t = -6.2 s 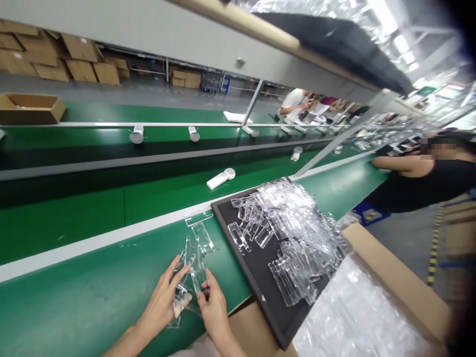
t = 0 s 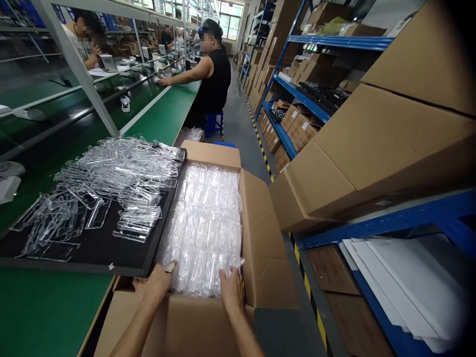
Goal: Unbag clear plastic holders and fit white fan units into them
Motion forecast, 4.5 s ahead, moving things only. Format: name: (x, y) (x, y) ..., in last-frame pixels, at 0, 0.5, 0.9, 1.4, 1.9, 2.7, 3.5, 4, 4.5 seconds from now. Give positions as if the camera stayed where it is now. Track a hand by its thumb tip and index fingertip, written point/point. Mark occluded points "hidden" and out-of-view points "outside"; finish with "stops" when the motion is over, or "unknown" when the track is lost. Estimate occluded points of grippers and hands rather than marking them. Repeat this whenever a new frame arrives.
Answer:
bundle of bagged clear holders: (199, 273) (188, 269) (214, 234) (214, 239) (213, 239) (211, 249) outside hidden hidden
left hand: (174, 260)/(162, 273) (181, 258)/(169, 263) (214, 243)/(204, 232) (186, 221)/(171, 217) (188, 226)/(172, 224) (206, 245)/(190, 233) outside unknown
right hand: (223, 269)/(229, 266) (190, 263)/(195, 257) (222, 244)/(226, 241) (222, 243)/(232, 237) (223, 238)/(234, 235) (217, 235)/(224, 235) unknown

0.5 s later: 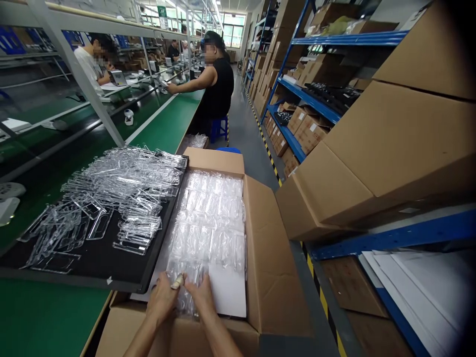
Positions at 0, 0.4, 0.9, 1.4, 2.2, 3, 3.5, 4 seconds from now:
bundle of bagged clear holders: (186, 285) (214, 246) (215, 251) (214, 251) (210, 263) outside hidden hidden
left hand: (179, 273)/(168, 278) (213, 257)/(204, 244) (185, 232)/(170, 228) (187, 237)/(172, 235) (206, 259)/(190, 245) outside unknown
right hand: (188, 278)/(195, 272) (223, 258)/(227, 254) (223, 256)/(234, 249) (224, 250)/(236, 247) (217, 248)/(226, 247) unknown

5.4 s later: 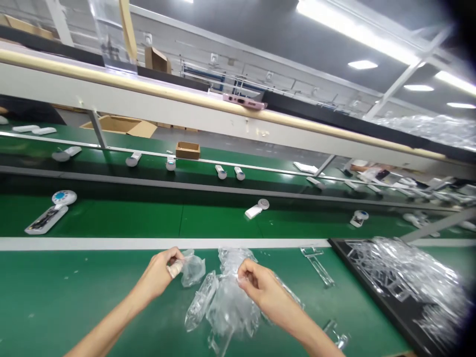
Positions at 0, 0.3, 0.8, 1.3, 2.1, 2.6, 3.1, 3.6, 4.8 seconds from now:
bundle of bagged clear holders: (229, 299) (222, 302) (227, 291) (231, 300) (226, 301) (233, 299) (242, 279) stops
wad of empty plastic bags: (192, 268) (191, 264) (179, 294) (183, 305) (202, 284) (202, 294) (217, 309) (197, 306) hidden
left hand: (184, 262)/(181, 267) (179, 253)/(171, 259) (172, 276)/(166, 281) (178, 280)/(173, 282) (193, 265)/(201, 262) (193, 268)/(200, 273) (216, 277)/(225, 276) (204, 318)/(185, 262) unknown
right hand: (241, 279)/(241, 282) (238, 268)/(229, 259) (249, 266)/(249, 271) (210, 249)/(211, 244) (258, 266)/(259, 268) (251, 277)/(254, 283) (211, 296)/(204, 260) (184, 283)/(189, 277) (202, 277)/(183, 273)

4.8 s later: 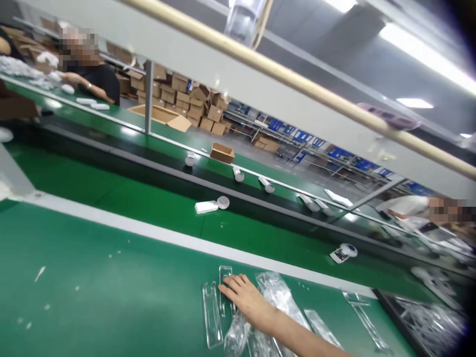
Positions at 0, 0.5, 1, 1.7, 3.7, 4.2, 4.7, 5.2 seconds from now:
white fan unit with amber lights: (212, 205) (205, 202) (224, 218) (248, 241) hidden (258, 221) stops
white fan unit with blue hub: (343, 253) (343, 253) (343, 253) (343, 253) (362, 264) (433, 282) (430, 286) (347, 246)
clear plastic holder: (226, 286) (241, 266) (257, 244) (268, 263) hidden hidden (271, 225) (271, 225)
clear plastic holder: (213, 313) (213, 313) (213, 313) (213, 313) hidden (401, 290) (441, 302) (359, 258)

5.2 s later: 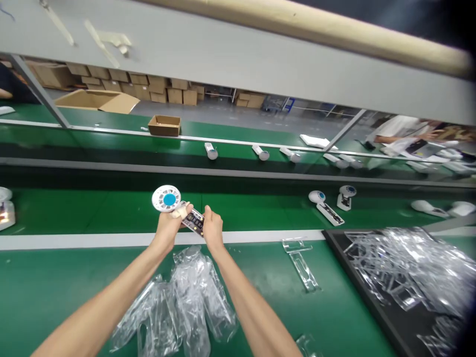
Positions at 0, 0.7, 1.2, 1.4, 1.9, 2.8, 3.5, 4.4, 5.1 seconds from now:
bundle of bagged clear holders: (182, 305) (193, 305) (188, 326) (188, 326) (188, 326) (188, 326) (188, 326) (188, 326) (190, 320)
white fan unit with blue hub: (182, 210) (51, 229) stops
clear plastic holder: (194, 221) (61, 237) stops
wad of empty plastic bags: hidden hidden (144, 305) (133, 295) (125, 292) (153, 275) (191, 249) (128, 343) (142, 317)
left hand: (194, 206)/(190, 206) (149, 279)/(153, 269) (148, 283)/(146, 288) (132, 292)/(124, 295) (116, 299)/(122, 295) (166, 259)/(170, 251) (190, 251)/(186, 255) (156, 331)/(148, 322) (166, 279)/(161, 284)
right hand: (210, 206)/(200, 220) (225, 255)/(227, 266) (273, 297)/(270, 308) (264, 301)/(262, 314) (201, 307)/(189, 331) (211, 261)/(215, 251) (237, 289)/(235, 304) (164, 296)/(158, 299) (206, 270)/(199, 273)

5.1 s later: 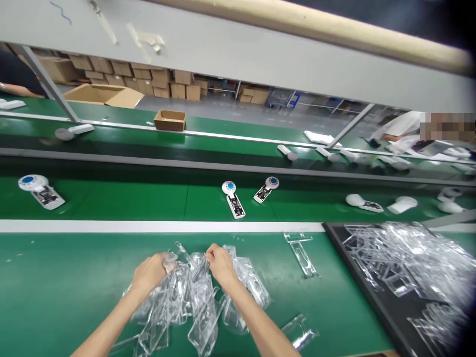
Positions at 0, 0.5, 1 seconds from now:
bundle of bagged clear holders: (197, 297) (240, 287) (240, 287)
wad of empty plastic bags: (155, 293) (123, 308) (164, 322)
left hand: (175, 261)/(170, 266) (140, 285)/(138, 287) (180, 318)/(168, 320)
right hand: (212, 255)/(205, 257) (216, 295)/(208, 303) (192, 307)/(185, 312)

